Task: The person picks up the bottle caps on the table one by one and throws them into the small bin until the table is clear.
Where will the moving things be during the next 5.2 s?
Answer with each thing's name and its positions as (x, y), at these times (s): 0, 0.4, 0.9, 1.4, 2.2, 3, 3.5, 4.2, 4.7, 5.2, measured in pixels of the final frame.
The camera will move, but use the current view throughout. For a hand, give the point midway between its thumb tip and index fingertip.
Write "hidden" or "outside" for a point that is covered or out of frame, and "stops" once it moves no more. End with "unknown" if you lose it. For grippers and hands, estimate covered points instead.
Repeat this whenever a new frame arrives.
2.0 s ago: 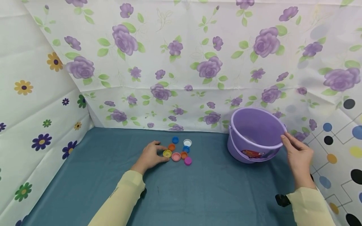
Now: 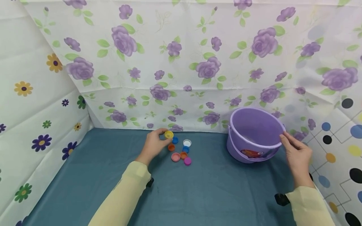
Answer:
yellow bottle cap: (169, 134) (175, 130) (182, 125) (191, 121) (212, 120) (240, 121) (250, 131) hidden hidden hidden
left hand: (169, 134) (175, 130) (181, 125) (190, 121) (210, 120) (238, 122) (248, 131) (247, 131) (226, 123) (188, 118)

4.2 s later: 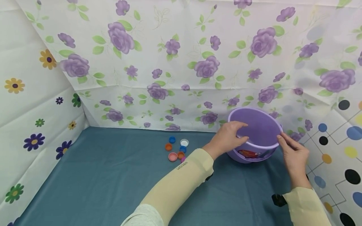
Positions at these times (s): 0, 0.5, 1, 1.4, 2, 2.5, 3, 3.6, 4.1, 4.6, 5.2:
left hand: (244, 131) (224, 123) (185, 117) (171, 130) (163, 140) (167, 146) (169, 147) (169, 148) (167, 146) (166, 144) (167, 140)

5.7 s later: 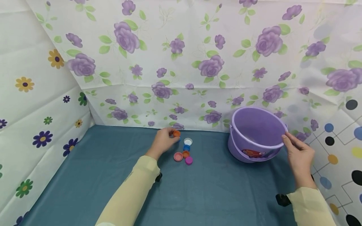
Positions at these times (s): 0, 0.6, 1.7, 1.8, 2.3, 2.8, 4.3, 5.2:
orange bottle cap: (176, 134) (189, 128) (212, 122) (213, 122) (224, 120) (243, 123) hidden hidden
left hand: (177, 134) (189, 129) (212, 123) (213, 123) (224, 121) (241, 124) (231, 123) (178, 128)

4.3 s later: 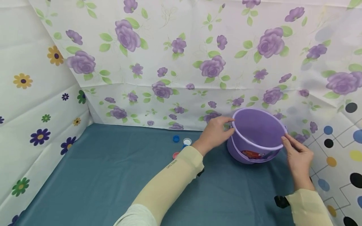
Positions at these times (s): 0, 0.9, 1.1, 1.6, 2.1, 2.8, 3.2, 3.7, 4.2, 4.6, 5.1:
salmon pink bottle cap: (176, 155) (176, 155) (176, 155) (176, 155) (176, 155) (177, 157) (176, 155) (173, 150) (172, 145) (173, 143) (177, 133)
left hand: (231, 124) (177, 128) (174, 131) (173, 142) (175, 149) (176, 157) (175, 155) (173, 151) (172, 145) (173, 142) (177, 133)

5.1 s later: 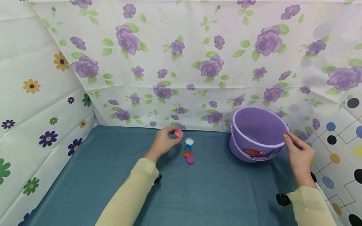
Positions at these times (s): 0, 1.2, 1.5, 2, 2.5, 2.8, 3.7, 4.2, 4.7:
salmon pink bottle cap: (179, 133) (205, 123) (213, 122) (233, 121) (251, 125) (252, 132) hidden hidden hidden
left hand: (178, 133) (205, 123) (212, 122) (232, 121) (250, 126) (253, 129) (219, 117) (188, 119) (180, 129)

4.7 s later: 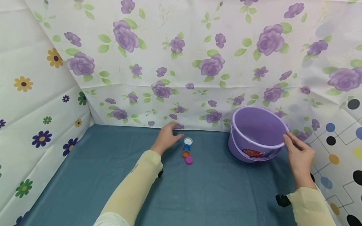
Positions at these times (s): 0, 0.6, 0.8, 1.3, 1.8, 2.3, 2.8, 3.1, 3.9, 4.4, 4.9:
blue bottle cap: (177, 138) (177, 138) (177, 138) (177, 139) (176, 141) (174, 142) (173, 138) (174, 135) (187, 124) (203, 120) (222, 115)
left hand: (179, 128) (178, 135) (177, 137) (177, 138) (176, 141) (174, 141) (173, 138) (173, 134) (187, 125) (202, 121) (221, 116)

